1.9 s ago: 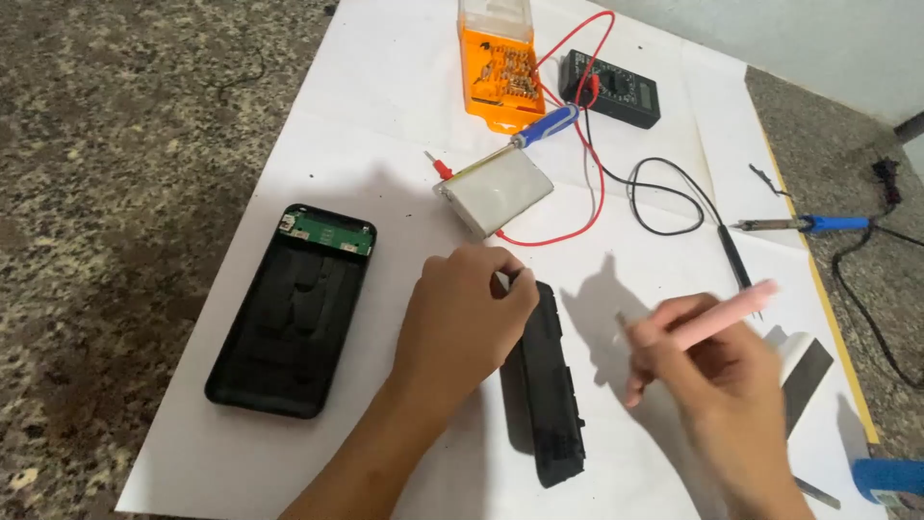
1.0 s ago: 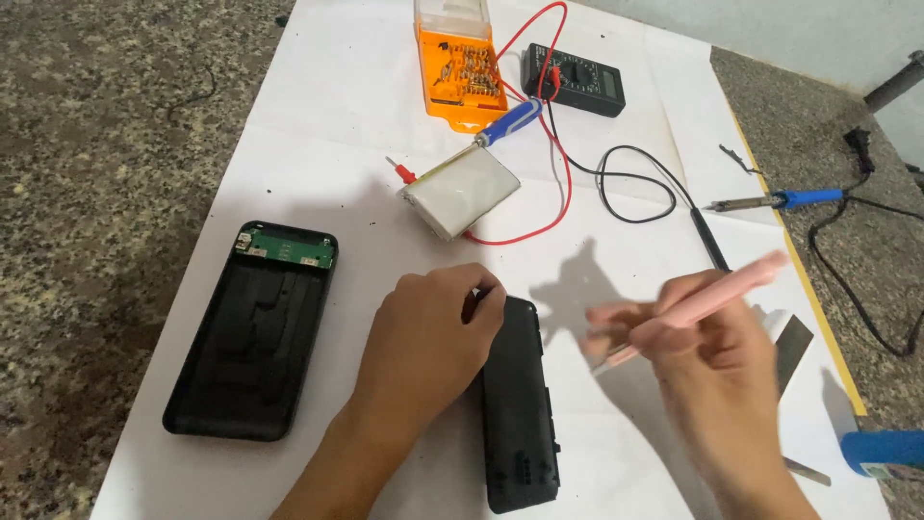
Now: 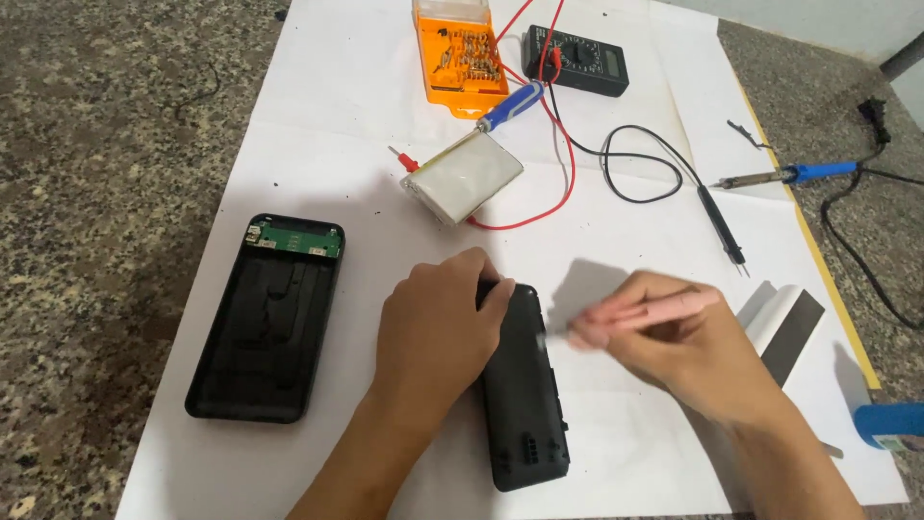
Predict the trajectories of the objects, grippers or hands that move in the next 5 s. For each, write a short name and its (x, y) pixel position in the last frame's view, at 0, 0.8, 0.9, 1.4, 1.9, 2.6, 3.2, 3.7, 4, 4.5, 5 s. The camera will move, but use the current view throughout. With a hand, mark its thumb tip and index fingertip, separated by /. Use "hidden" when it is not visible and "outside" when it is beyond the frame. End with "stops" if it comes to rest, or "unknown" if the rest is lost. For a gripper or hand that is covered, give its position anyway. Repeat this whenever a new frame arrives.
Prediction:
pink cleaning pen: (638, 315) (673, 294) (676, 297) (680, 299) (652, 302) (636, 310) (645, 331) (645, 326) (648, 333) (646, 341) (665, 379)
black power bank cover: (521, 384) (535, 393) (535, 393) (535, 393) (525, 383) (526, 377) (531, 377) (540, 377) stops
left hand: (504, 285)/(487, 299) (578, 312)/(558, 316) (571, 310)/(555, 324) (568, 317)/(562, 368) (527, 300)/(509, 274) (506, 283)/(508, 282) (501, 286)/(505, 295) stops
right hand: (596, 338)/(585, 318) (636, 298)/(616, 294) (635, 305)/(620, 293) (641, 320)/(628, 301) (599, 310)/(595, 307) (572, 324)/(568, 321) (582, 354)/(580, 355) (586, 341)/(580, 343) (585, 350)/(579, 349) (591, 344)/(587, 353) (603, 398)/(605, 405)

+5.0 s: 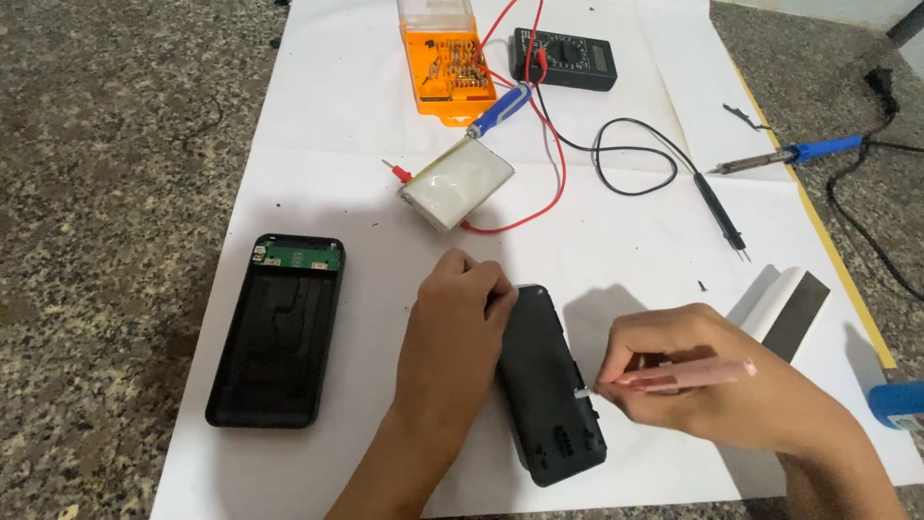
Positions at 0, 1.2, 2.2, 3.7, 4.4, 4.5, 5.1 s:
pink cleaning pen: (670, 378) (668, 377) (666, 372) (686, 383) (692, 298) (695, 299) (635, 332)
black power bank cover: (546, 384) (548, 383) (552, 385) (548, 367) (542, 328) (555, 329) (553, 350)
left hand: (507, 297)/(507, 306) (506, 296)/(504, 305) (506, 300)/(504, 311) (496, 285)/(490, 298) (518, 345)/(488, 282) (557, 383)/(542, 315) (571, 433)/(500, 359)
right hand: (609, 400)/(612, 407) (605, 403)/(614, 416) (615, 381)/(619, 392) (630, 403)/(635, 417) (630, 285)/(628, 298) (628, 283)/(627, 294) (571, 318)/(594, 338)

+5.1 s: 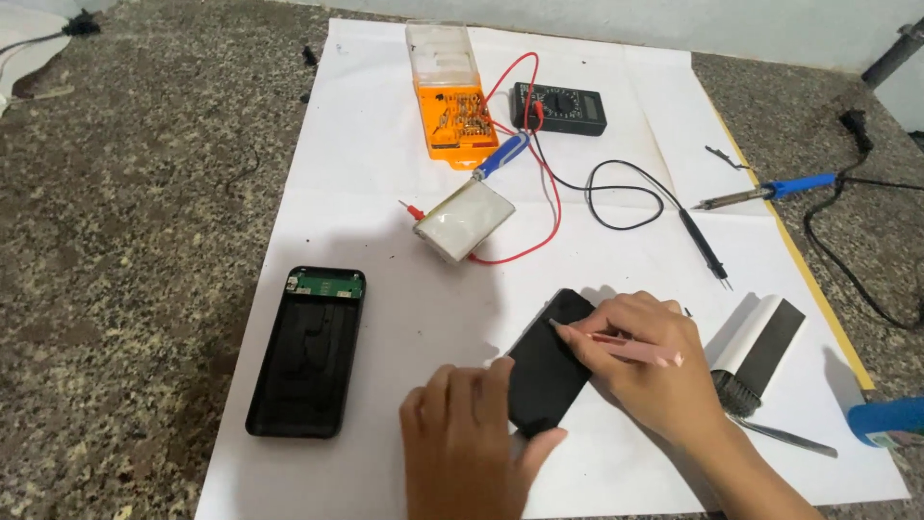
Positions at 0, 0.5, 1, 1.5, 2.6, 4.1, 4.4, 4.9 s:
pink cleaning pen: (621, 345) (618, 342) (597, 370) (608, 348) (605, 352) (573, 391) (569, 402) (602, 340)
left hand: (566, 440)/(501, 370) (567, 440)/(502, 373) (566, 438)/(501, 375) (568, 439)/(500, 384) (565, 440)/(507, 395) stops
right hand: (564, 333)/(585, 351) (569, 333)/(577, 348) (539, 359)/(568, 383) (561, 340)/(584, 357) (556, 339)/(587, 360) (524, 386)/(550, 408) (534, 396)/(543, 419) (564, 327)/(592, 349)

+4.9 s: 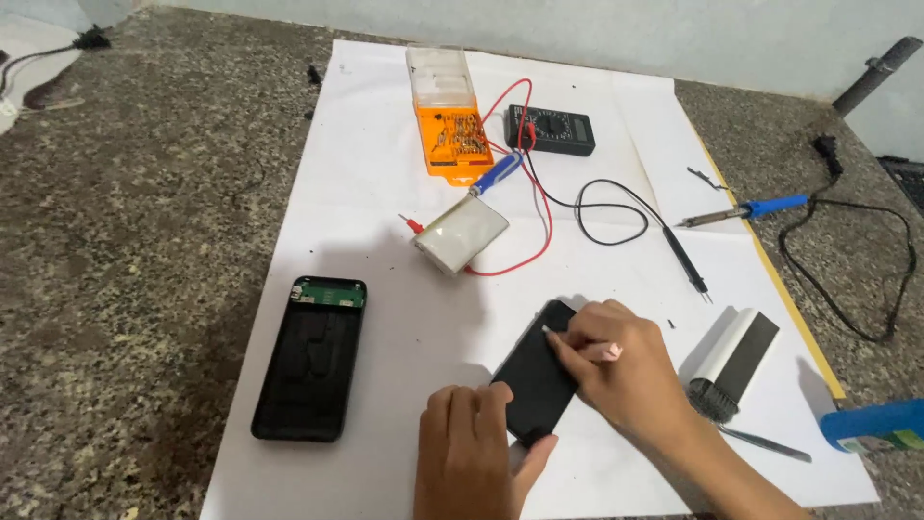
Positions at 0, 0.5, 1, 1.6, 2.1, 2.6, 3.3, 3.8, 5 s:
pink cleaning pen: (588, 350) (575, 385) (587, 368) (584, 356) (570, 403) (584, 385) (612, 396) (612, 395) (612, 413)
left hand: (548, 439)/(500, 402) (551, 441)/(497, 402) (551, 443)/(498, 410) (550, 439)/(501, 408) (546, 435)/(503, 402) (560, 457)/(502, 396) (549, 433)/(545, 434) (542, 426)/(537, 437) (553, 433)/(545, 457)
right hand: (552, 337)/(578, 358) (534, 384)/(561, 398) (550, 359)/(588, 381) (549, 349)/(591, 365) (526, 401)/(581, 412) (527, 382)/(560, 399) (559, 410)/(591, 443) (550, 411)/(590, 439) (557, 427)/(570, 455)

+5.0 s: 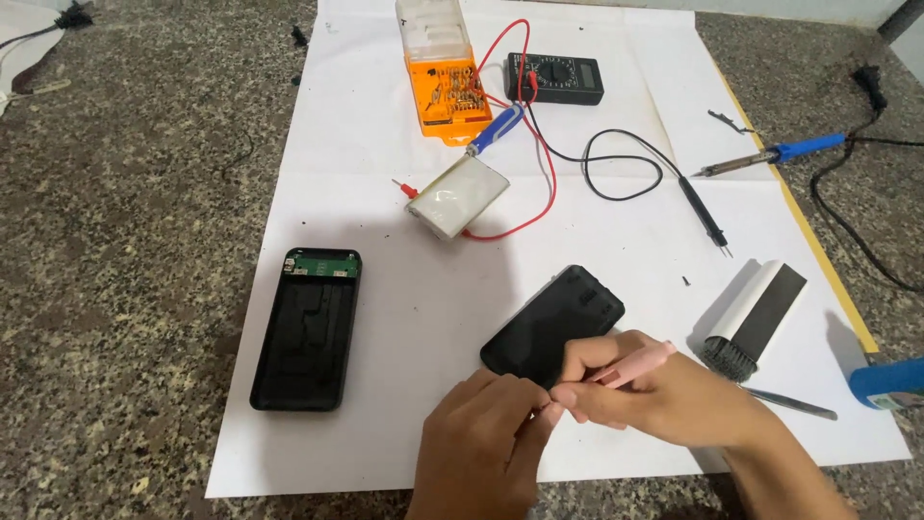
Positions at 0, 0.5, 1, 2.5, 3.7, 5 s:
pink cleaning pen: (614, 377) (612, 381) (598, 318) (580, 306) (613, 340) (606, 347)
left hand: (549, 399)/(542, 424) (533, 389)/(525, 406) (547, 395)/(487, 334) (545, 400)/(493, 342) (543, 400)/(538, 381) (532, 386)/(528, 407)
right hand: (555, 393)/(571, 421) (556, 398)/(550, 402) (571, 323)/(593, 342) (580, 315)/(576, 316) (567, 384)/(570, 393) (564, 398)/(571, 404)

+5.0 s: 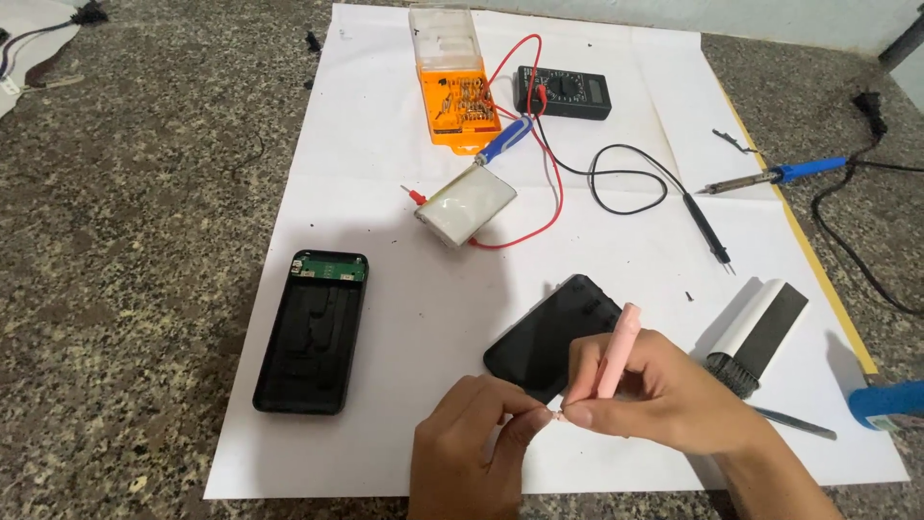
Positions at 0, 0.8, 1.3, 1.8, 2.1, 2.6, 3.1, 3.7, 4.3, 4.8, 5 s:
pink cleaning pen: (612, 364) (612, 363) (617, 320) (585, 336) (590, 327) (583, 323) (604, 318) (581, 354) (571, 368) (563, 343) (559, 376)
black power bank cover: (556, 341) (556, 341) (550, 351) (549, 350) (548, 349) (549, 347) (554, 353) (561, 368) stops
left hand: (538, 401)/(532, 421) (531, 397)/(520, 422) (562, 415)/(494, 332) (547, 422)/(490, 335) (547, 421)/(492, 336) (550, 417)/(496, 339) (529, 414)/(496, 337) (537, 414)/(510, 346) stops
right hand: (568, 414)/(575, 420) (567, 410)/(577, 420) (588, 325)/(590, 335) (562, 335)/(581, 348) (567, 323)/(582, 332) (561, 321)/(564, 330) (565, 331)/(572, 347) (548, 363)/(560, 367) (532, 390)/(583, 392) (535, 344)/(557, 356) (521, 395)/(571, 401)

